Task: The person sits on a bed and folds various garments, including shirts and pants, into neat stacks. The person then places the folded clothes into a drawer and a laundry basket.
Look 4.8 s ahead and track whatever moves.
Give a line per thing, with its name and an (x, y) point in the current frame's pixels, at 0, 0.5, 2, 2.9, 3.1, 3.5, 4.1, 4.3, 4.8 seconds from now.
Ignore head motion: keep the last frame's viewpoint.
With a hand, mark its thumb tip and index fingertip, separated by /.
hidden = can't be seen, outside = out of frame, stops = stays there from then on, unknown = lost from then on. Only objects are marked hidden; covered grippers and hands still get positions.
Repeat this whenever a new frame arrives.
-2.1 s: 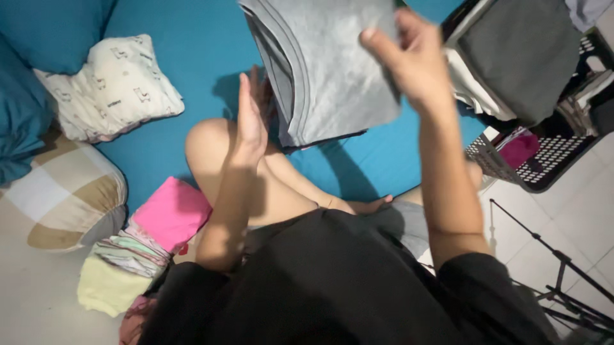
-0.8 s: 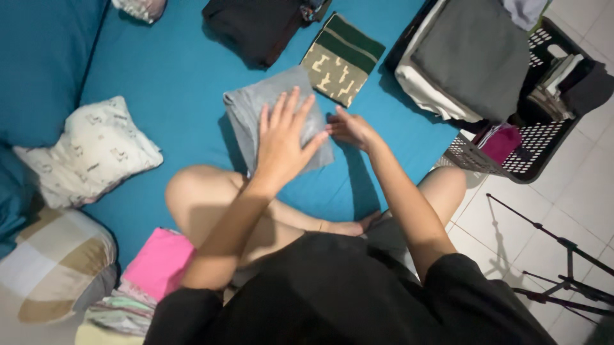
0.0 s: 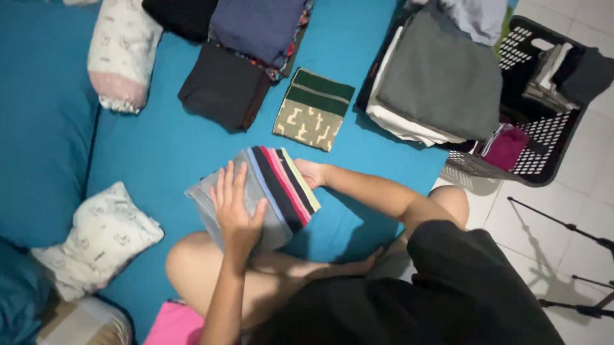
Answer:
stack of folded shirts with light gray top: (254, 199) (275, 216) hidden hidden hidden hidden outside outside outside
left hand: (265, 201)/(243, 168) (302, 238)/(290, 193) unknown
right hand: (280, 164)/(270, 178) (285, 176)/(278, 193) outside outside outside outside outside outside outside

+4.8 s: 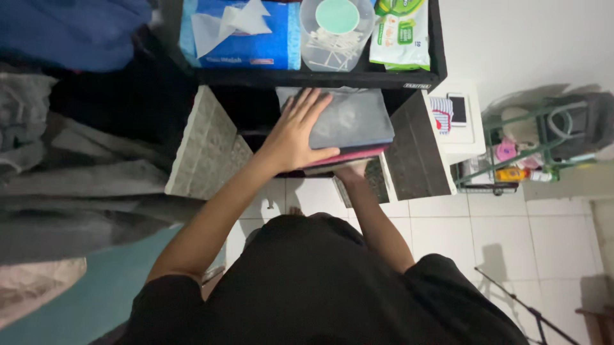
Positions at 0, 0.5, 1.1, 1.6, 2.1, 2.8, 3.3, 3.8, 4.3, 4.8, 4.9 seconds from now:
stack of folded shirts with light gray top: (338, 127) (350, 104) (329, 87) (330, 91) (330, 95) (339, 99) (341, 88) hidden hidden hidden hidden
left hand: (335, 151)/(328, 95) (330, 107)/(330, 85) (296, 53)/(291, 44) (347, 79)/(345, 71) (337, 71)/(335, 64) (330, 106)/(351, 83) (375, 301)/(377, 300) outside outside outside outside
right hand: (371, 128)/(346, 110) (371, 106)/(348, 85) (364, 74)/(345, 62) (369, 79)/(358, 71) (353, 61)/(354, 59) (334, 260)/(341, 240) outside outside outside outside outside

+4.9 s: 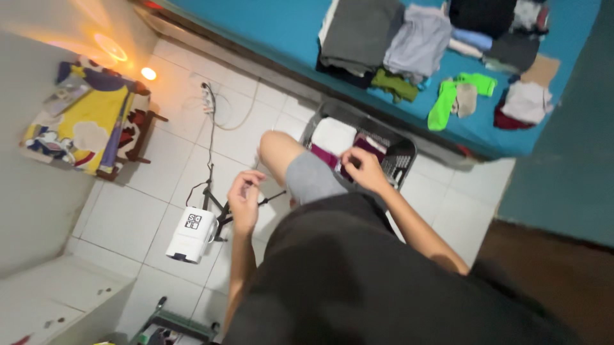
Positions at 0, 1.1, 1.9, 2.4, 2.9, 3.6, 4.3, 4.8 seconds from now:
left hand: (257, 185)/(257, 184) outside (360, 79)/(366, 84) (379, 173)/(386, 173) (375, 172)/(377, 178) (368, 175)/(366, 181) (365, 180)/(363, 182) (356, 190)/(346, 195)
right hand: (347, 164)/(346, 162) (328, 49)/(329, 53) (320, 143)/(321, 143) (363, 189)/(362, 192) (371, 169)/(386, 188) (375, 188)/(389, 199) (383, 194)/(389, 204) (382, 196)/(388, 208)

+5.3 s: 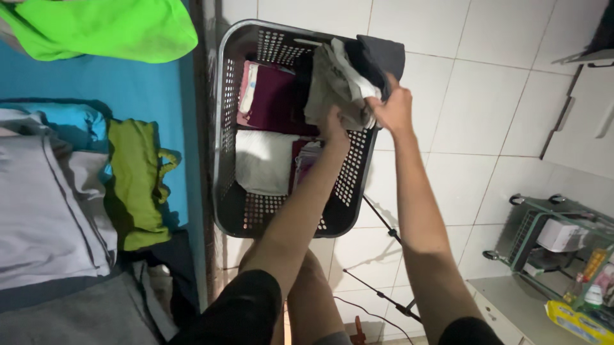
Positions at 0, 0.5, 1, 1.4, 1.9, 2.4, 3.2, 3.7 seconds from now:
stack of charcoal, white and gray folded clothes: (353, 81) (355, 86) outside outside stops
stack of folded clothes with beige top: hidden hidden (339, 91) (339, 91) (339, 91) (335, 84) (330, 140) outside
left hand: (331, 100)/(332, 99) (334, 81)/(351, 77) outside (99, 223)/(96, 197) (305, 127)/(301, 114) (359, 97)/(367, 70) (361, 157)/(367, 124) outside
right hand: (372, 98)/(383, 73) (375, 115)/(384, 96) outside outside (343, 133)/(336, 123) (351, 117)/(341, 103) (356, 146)/(347, 132) outside

